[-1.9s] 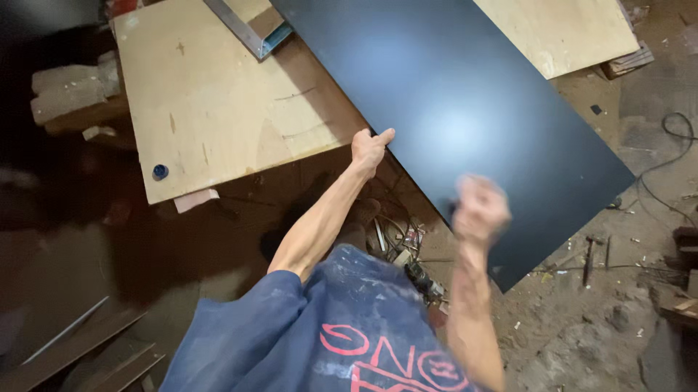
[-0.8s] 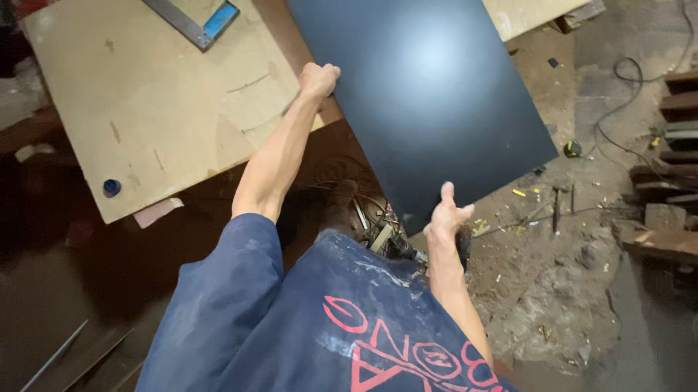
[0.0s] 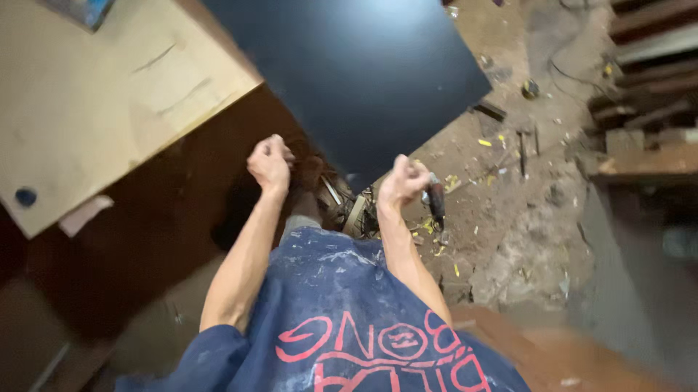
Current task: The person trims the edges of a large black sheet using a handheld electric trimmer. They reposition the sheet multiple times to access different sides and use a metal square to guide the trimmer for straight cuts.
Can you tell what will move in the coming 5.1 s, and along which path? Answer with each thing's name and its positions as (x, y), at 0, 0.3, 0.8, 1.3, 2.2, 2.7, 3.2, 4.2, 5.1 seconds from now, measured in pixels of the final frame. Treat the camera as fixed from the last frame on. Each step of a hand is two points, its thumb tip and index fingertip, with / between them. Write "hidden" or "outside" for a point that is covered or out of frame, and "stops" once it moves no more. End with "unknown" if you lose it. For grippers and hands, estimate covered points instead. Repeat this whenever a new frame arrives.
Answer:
metal square with blue handle: (82, 11) (82, 11) (82, 11) (110, 9) (371, 215) (503, 264) (460, 227) (430, 80) (391, 139)
left hand: (276, 136)/(281, 140) (253, 141)/(256, 136) (177, 73)/(191, 81) (176, 83)/(190, 86) (368, 208)/(368, 203) (427, 241)/(424, 247) (354, 180)/(346, 181) (348, 181)/(346, 180) (350, 175)/(347, 171)
right hand: (399, 156)/(413, 163) (313, 142)/(321, 135) (138, 21)/outside (164, 59)/(138, 37) (415, 295)/(426, 244) (493, 301)/(502, 295) (469, 269)/(475, 258) (482, 95)/(477, 82) (428, 121)/(425, 122)

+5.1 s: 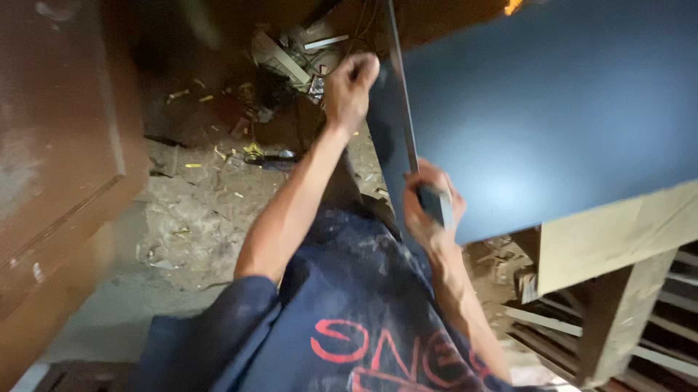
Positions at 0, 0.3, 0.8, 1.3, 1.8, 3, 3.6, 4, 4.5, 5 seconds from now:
metal square with blue handle: (410, 136) (420, 132) (409, 116) (399, 119) (392, 105) (397, 113) (389, 86) (403, 109) (395, 114) (390, 102)
left hand: (372, 64)/(374, 63) (377, 93)/(375, 94) (381, 89)/(380, 94) (379, 90)/(378, 92) (380, 87)/(378, 89) (383, 87)/(377, 81) (382, 88)/(376, 78) stops
right hand: (411, 185)/(414, 182) (419, 180)/(428, 177) (407, 155)/(413, 157) (405, 148)/(401, 152) (399, 141)/(394, 136) (405, 151)/(405, 147) (392, 109)/(389, 107) (406, 140)/(408, 131) (397, 152)/(398, 146) (392, 138)/(391, 135)

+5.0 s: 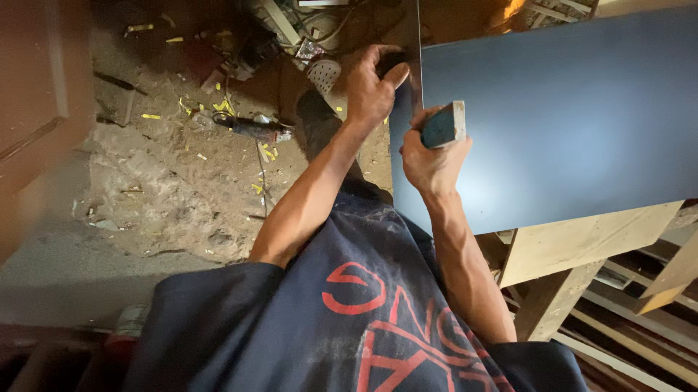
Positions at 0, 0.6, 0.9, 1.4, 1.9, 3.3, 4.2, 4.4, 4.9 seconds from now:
metal square with blue handle: (420, 89) (443, 87) (442, 93) (421, 98) (421, 74) (435, 108) (417, 95) (416, 86) (458, 107)
left hand: (406, 67)/(399, 53) (407, 68)/(397, 50) (414, 71)/(400, 50) (406, 58)/(398, 53) (403, 59)/(398, 51) (382, 58)/(381, 62) (400, 67)/(392, 68) (400, 64)/(395, 64) (404, 81)/(392, 58)
right hand: (414, 128)/(414, 125) (435, 117)/(442, 108) (438, 131)/(444, 124) (416, 139)/(421, 130) (416, 101)/(411, 96) (439, 149)/(441, 139) (416, 125)/(413, 120) (416, 115)/(411, 108) (458, 145)/(462, 136)

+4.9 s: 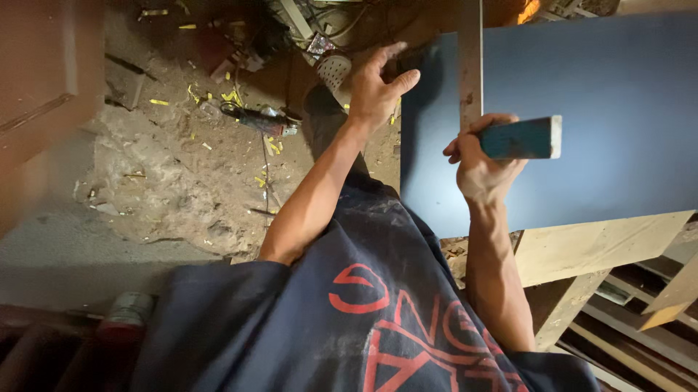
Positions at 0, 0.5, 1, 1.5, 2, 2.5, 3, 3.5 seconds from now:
metal square with blue handle: (472, 96) (434, 109) (434, 79) (440, 72) (434, 85) (434, 52) (514, 101) (482, 172)
left hand: (417, 71)/(406, 48) (419, 68)/(409, 69) (417, 66)/(408, 61) (416, 68)/(409, 62) (414, 72)/(408, 60) (413, 73)/(409, 60) (393, 61)/(389, 72) (349, 117)/(341, 108)
right hand: (470, 135)/(475, 126) (434, 155)/(434, 148) (432, 113)/(427, 107) (444, 111)/(438, 102) (438, 128)/(432, 121) (429, 76)/(426, 74) (489, 139)/(505, 132) (455, 217)/(470, 220)

